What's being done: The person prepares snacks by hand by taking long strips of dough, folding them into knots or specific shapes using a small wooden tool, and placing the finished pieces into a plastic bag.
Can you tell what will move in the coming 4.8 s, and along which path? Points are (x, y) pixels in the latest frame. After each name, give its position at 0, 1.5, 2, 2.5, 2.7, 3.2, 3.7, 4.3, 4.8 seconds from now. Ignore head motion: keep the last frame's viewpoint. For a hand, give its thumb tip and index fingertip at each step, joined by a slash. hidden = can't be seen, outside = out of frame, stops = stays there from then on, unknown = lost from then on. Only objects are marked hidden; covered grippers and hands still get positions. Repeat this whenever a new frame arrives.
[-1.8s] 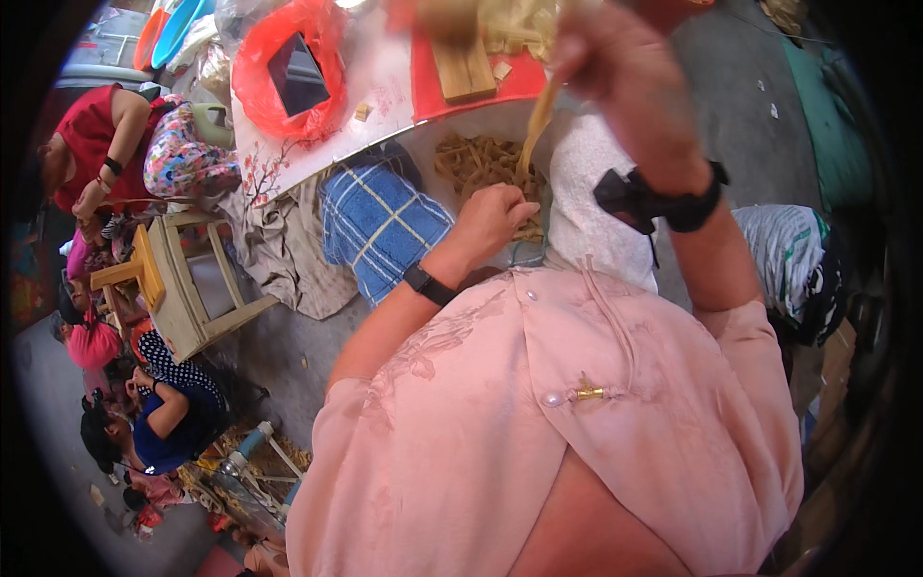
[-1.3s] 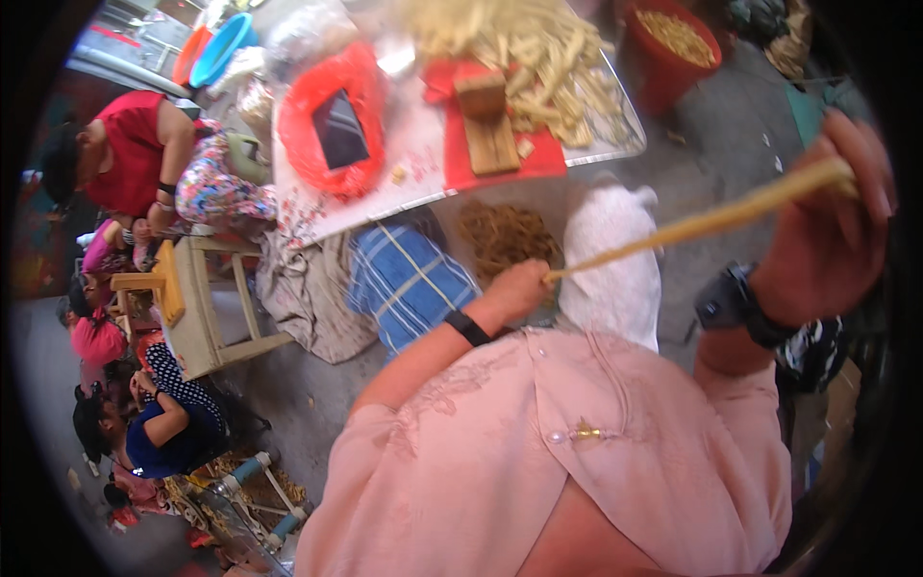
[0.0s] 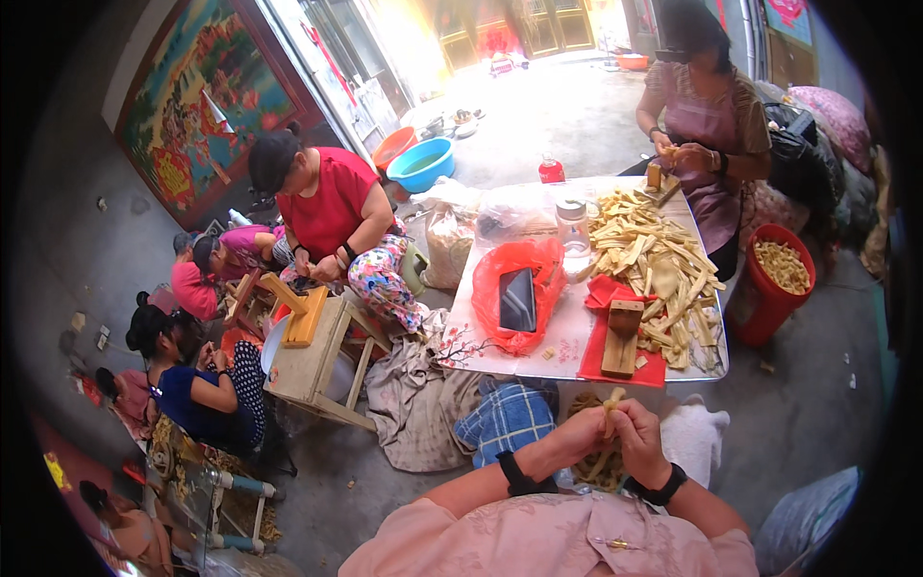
long yellow dough strip: (613, 401) (633, 395) (608, 405) (605, 402) (601, 406) (612, 392) (620, 347) (616, 364) (622, 382)
left hand: (613, 413)/(617, 420) (615, 397)/(617, 387) (612, 419)/(614, 394) (612, 405)/(610, 394) (610, 412)/(600, 404) (596, 401)/(597, 394) (606, 346)/(602, 344) (593, 367)/(599, 361) (603, 386)/(601, 374)
right hand: (610, 421)/(605, 421) (657, 366)/(642, 384) (619, 393)/(621, 394) (623, 395)/(617, 402) (617, 400)/(613, 409) (625, 399)/(622, 408) (635, 346)/(634, 361) (636, 360)/(635, 366) (636, 376)/(628, 384)

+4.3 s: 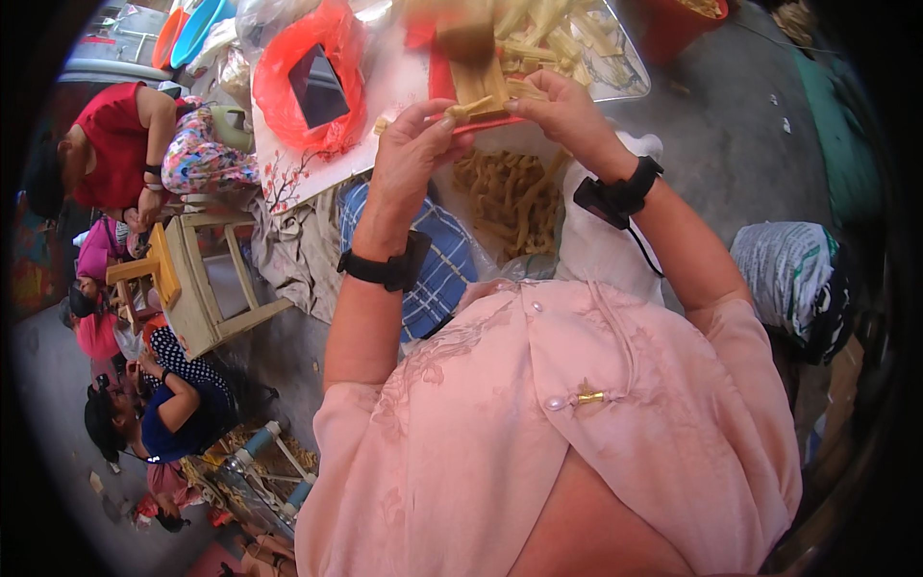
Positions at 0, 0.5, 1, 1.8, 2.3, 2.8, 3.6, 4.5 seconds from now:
long yellow dough strip: (483, 105) (504, 128) (463, 165) (476, 158) (484, 144) (508, 137) (491, 142) (489, 89)
left hand: (450, 121)/(457, 111) (478, 142)/(468, 126) (474, 161)/(487, 167) (466, 161)/(473, 143) (479, 151)/(488, 133) (469, 156)/(460, 140) (466, 150)/(464, 146) (456, 96)/(445, 101)
right hand: (513, 92)/(515, 101) (521, 114)/(514, 129) (479, 195)/(467, 194) (490, 172)/(481, 158) (504, 152)/(491, 154) (550, 100)/(539, 123) (510, 147)/(518, 154) (510, 82)/(517, 90)

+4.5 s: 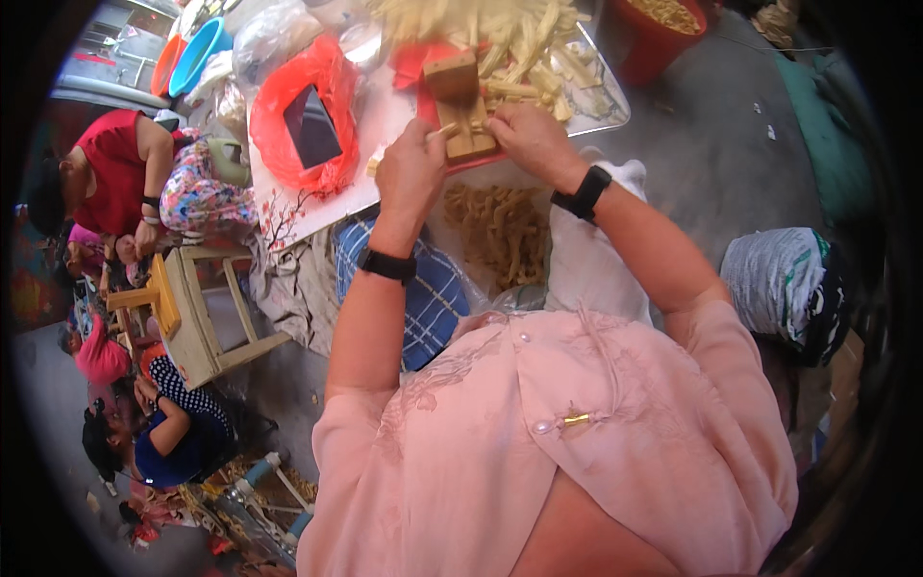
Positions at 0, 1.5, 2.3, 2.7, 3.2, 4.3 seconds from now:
long yellow dough strip: (473, 124) (469, 195) (463, 182) (463, 165) (471, 179) (465, 146)
left hand: (441, 132)/(431, 137) (484, 212)/(498, 213) (453, 186)/(465, 182) (466, 184)/(466, 167) (452, 183)/(443, 154) (451, 152)/(448, 149)
right hand: (492, 116)/(500, 123) (471, 191)/(470, 196) (481, 192)/(477, 184) (485, 164)/(483, 174) (496, 152)/(498, 158) (487, 141)/(507, 153)

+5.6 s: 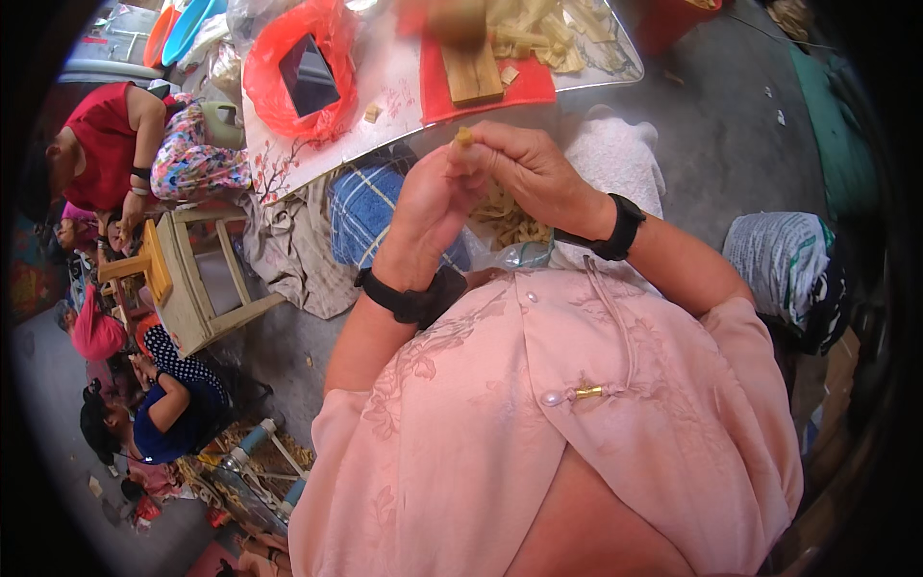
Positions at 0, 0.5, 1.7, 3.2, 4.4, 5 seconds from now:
long yellow dough strip: (463, 138) (462, 155) (474, 126) (470, 83) (478, 144) (454, 149)
left hand: (466, 147)/(474, 145) (415, 139)/(438, 99) (458, 130)/(469, 125) (448, 85)/(460, 83) (493, 165)/(508, 167) (442, 149)/(458, 121)
right hand: (470, 154)/(455, 156) (473, 105)/(464, 132) (491, 123)/(488, 125) (498, 76)/(511, 95) (473, 140)/(472, 151) (473, 160)/(472, 158)

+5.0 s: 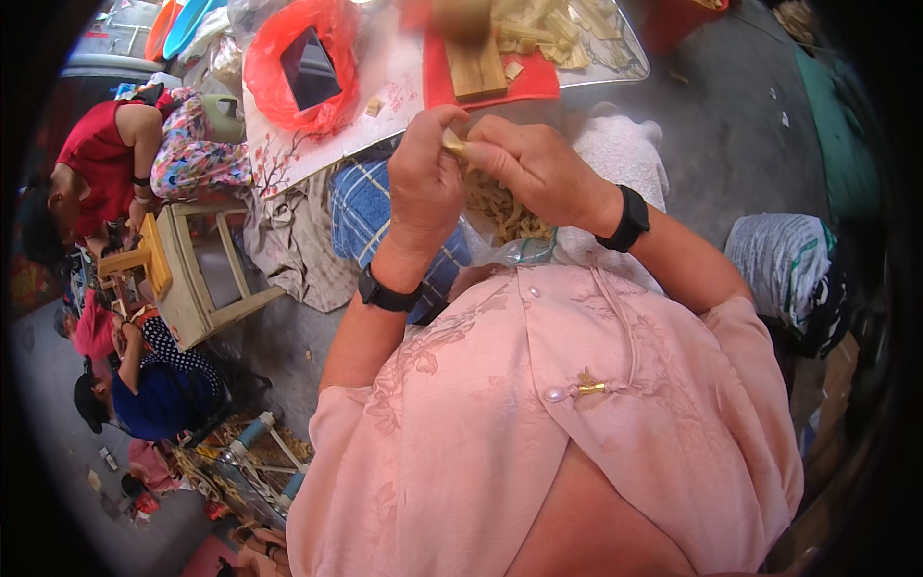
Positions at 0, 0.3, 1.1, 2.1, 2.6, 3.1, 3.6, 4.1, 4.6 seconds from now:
long yellow dough strip: (454, 143) (464, 135) (487, 121) (490, 113) (474, 78) (480, 71) (492, 111) (491, 136) (497, 159)
left hand: (443, 142)/(459, 115) (458, 134)/(462, 113) (451, 125)/(435, 102) (470, 140)/(473, 120) (457, 79)/(464, 76) (439, 73)/(439, 77) (436, 105)/(447, 93) (466, 150)/(468, 134) (493, 188)/(481, 171)
right hand: (473, 153)/(473, 152) (491, 127)/(479, 124) (522, 91)/(518, 114) (498, 103)/(500, 106) (499, 71)/(508, 79) (497, 58)/(507, 72) (501, 105)/(499, 115) (495, 145)/(487, 130) (492, 173)/(490, 166)

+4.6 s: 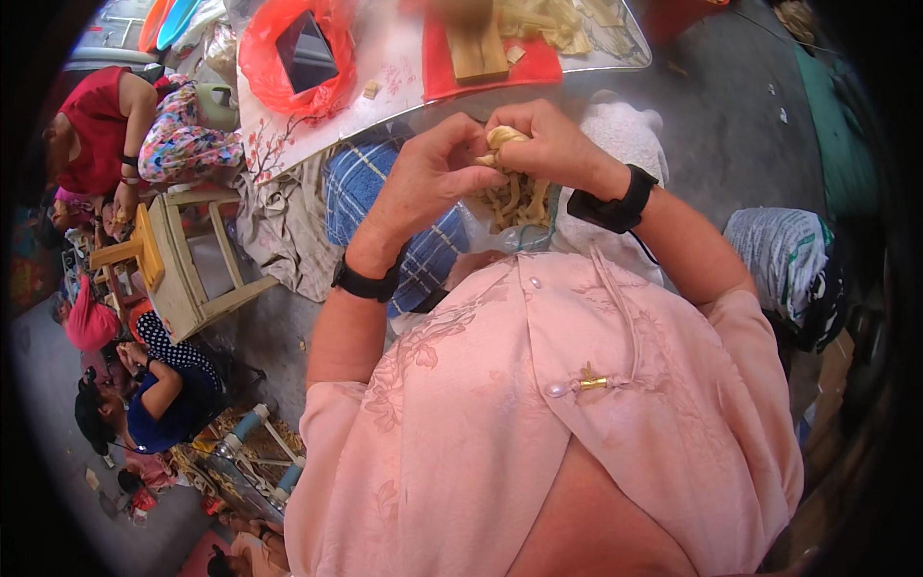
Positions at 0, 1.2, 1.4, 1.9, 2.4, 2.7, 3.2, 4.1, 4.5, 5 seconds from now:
long yellow dough strip: (500, 143) (455, 134) (479, 148) (473, 141) (472, 131) (498, 128) (486, 141) (460, 148) (473, 146) (484, 134)
left hand: (497, 173)/(485, 155) (463, 130)/(484, 127) (497, 163)/(513, 160) (453, 135)/(469, 108) (463, 134)/(463, 115) (486, 140)/(482, 130) (479, 159)/(490, 130) (440, 116)/(458, 127) (493, 157)/(502, 142) (473, 129)/(480, 109)
right hand: (496, 158)/(493, 151) (475, 196)/(467, 183) (477, 134)/(481, 130) (489, 135)/(478, 148) (496, 140)/(486, 148) (517, 104)/(520, 122) (493, 142)/(495, 152) (496, 172)/(497, 184) (486, 146)/(489, 141) (493, 126)/(484, 125)

